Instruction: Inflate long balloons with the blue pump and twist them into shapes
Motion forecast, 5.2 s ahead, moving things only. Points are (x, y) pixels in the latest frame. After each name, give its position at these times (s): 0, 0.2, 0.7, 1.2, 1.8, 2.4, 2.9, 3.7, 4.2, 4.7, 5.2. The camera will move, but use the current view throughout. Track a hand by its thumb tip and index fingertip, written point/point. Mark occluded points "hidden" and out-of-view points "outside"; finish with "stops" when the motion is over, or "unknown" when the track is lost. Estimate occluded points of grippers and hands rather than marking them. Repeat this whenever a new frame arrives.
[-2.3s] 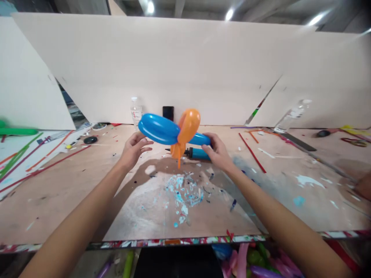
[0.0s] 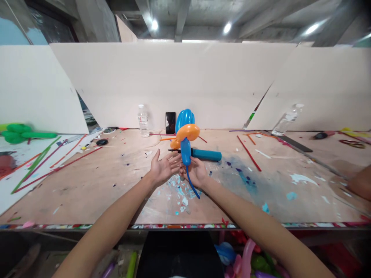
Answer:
blue and orange balloon figure: (185, 134) (188, 132) (185, 136) (179, 141) (181, 143) (177, 142) (182, 144) (183, 142) (186, 138) hidden hidden
left hand: (161, 147)/(177, 151) (165, 150)/(177, 152) (176, 155)/(183, 155) (180, 155)/(177, 149) stops
right hand: (190, 155)/(184, 159) (191, 156)/(186, 158) (195, 154)/(191, 160) (190, 156)/(189, 157) (187, 156)/(187, 159) (177, 165)/(180, 156) (180, 163)/(181, 157) (180, 167)/(180, 156) (183, 160)/(187, 153) unknown

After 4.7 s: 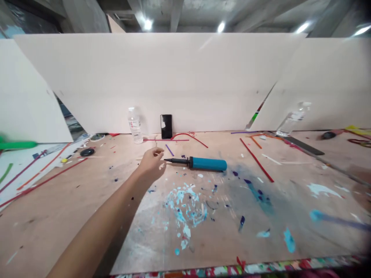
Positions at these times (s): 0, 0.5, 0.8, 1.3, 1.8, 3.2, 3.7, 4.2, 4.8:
black smartphone: (166, 127) (166, 127) (165, 126) (168, 124) (171, 119) (176, 125) (169, 124) (165, 125) (164, 127)
left hand: (165, 154)/(164, 152) (162, 133)/(157, 126) (167, 128)/(166, 125) (166, 130)/(167, 126) (168, 124)/(168, 121) (170, 130)/(167, 131) (166, 132)/(161, 132) (161, 133)/(160, 132) (159, 136)/(161, 133)

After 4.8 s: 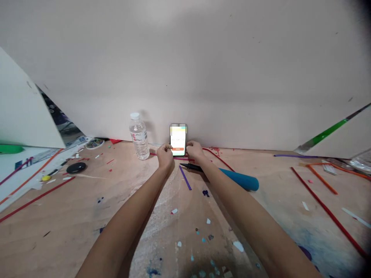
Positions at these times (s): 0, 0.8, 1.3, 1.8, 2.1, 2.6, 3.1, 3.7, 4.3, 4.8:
blue hand pump: (226, 176) (226, 176) (226, 176) (226, 176) (226, 176) (226, 176) (226, 176) (224, 177) (229, 186) (226, 211)
long red uninflated balloon: (328, 211) (342, 225) outside (172, 229) (169, 203) (162, 216) (124, 207) (106, 197) (116, 204) (114, 212)
left hand: (170, 152)/(173, 149) (154, 193)/(155, 195) (181, 256)/(185, 241) (166, 150)/(169, 139) (164, 157)/(157, 127) (179, 162)/(185, 163) (137, 155)/(138, 139) (153, 205)/(153, 206) (171, 181)/(172, 181) (171, 181)/(174, 181)
right hand: (185, 149)/(184, 146) (315, 203)/(335, 209) (279, 194)/(277, 193) (188, 213)/(184, 215) (190, 210)/(185, 210) (186, 216)/(184, 207) (174, 227)/(174, 229) (185, 169)/(185, 164) (190, 188)/(191, 184) (183, 194)/(184, 190)

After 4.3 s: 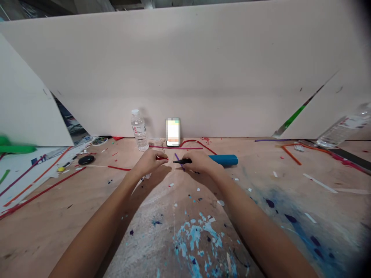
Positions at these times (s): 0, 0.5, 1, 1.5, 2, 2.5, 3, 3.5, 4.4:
blue hand pump: (213, 161) (209, 174) (209, 174) (211, 172) (211, 172) (192, 186) (202, 192) (209, 179) (207, 182)
long red uninflated balloon: (128, 169) (129, 169) (126, 170) (124, 171) (125, 171) (158, 170) (173, 175) (170, 155) (210, 119)
left hand: (167, 161)/(169, 162) (168, 159)/(170, 160) (169, 160)/(171, 161) (170, 160)/(171, 161) (171, 154)/(172, 151) (163, 142)/(164, 139) (198, 139)/(194, 144) (177, 129)/(177, 114) (199, 135)/(202, 125)
right hand: (183, 166)/(184, 165) (177, 166)/(178, 167) (178, 169)/(179, 168) (181, 167)/(184, 169) (179, 162)/(178, 163) (168, 158)/(166, 162) (187, 134)/(187, 132) (207, 118)/(195, 132) (205, 120)/(193, 119)

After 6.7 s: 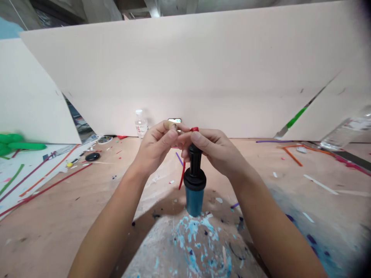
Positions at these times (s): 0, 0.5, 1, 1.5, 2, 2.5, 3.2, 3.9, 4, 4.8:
blue hand pump: (195, 185) (197, 191) (196, 194) (195, 193) (195, 201) (192, 199) (194, 184) (209, 182) (210, 183) (212, 180)
long red uninflated balloon: (184, 164) (186, 172) (186, 177) (187, 174) (178, 189) (176, 192) (160, 197) (162, 120) (169, 116) (193, 138)
left hand: (180, 129)/(184, 135) (182, 135)/(179, 143) (176, 148)/(168, 149) (195, 143)/(193, 138) (192, 147)/(204, 149) (186, 146)/(197, 149) (173, 175)/(170, 171) (157, 119)/(156, 124) (167, 122)/(164, 130) (197, 161)/(200, 163)
right hand: (191, 134)/(177, 144) (197, 141)/(180, 151) (197, 146)/(179, 156) (195, 141)/(189, 160) (192, 152)/(184, 171) (186, 153)/(183, 168) (194, 137)/(190, 146) (191, 133)/(192, 124) (188, 136)/(188, 119) (194, 137)/(197, 128)

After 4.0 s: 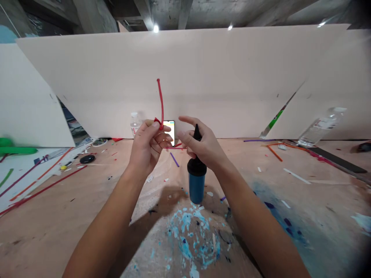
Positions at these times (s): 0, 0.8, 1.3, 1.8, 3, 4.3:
blue hand pump: (197, 172) (199, 170) (200, 170) (195, 175) (182, 192) (179, 198)
long red uninflated balloon: (162, 116) (183, 135) (190, 145) (175, 162) (160, 167) (170, 173)
left hand: (160, 121)/(158, 128) (187, 155)/(190, 157) (182, 148)/(179, 151) (183, 141)/(185, 135) (172, 134)/(177, 131) (183, 147)/(189, 141)
right hand: (177, 132)/(179, 119) (183, 134)/(186, 127) (186, 127)/(183, 134) (180, 143)/(178, 148) (175, 145)/(172, 134) (192, 148)/(193, 147)

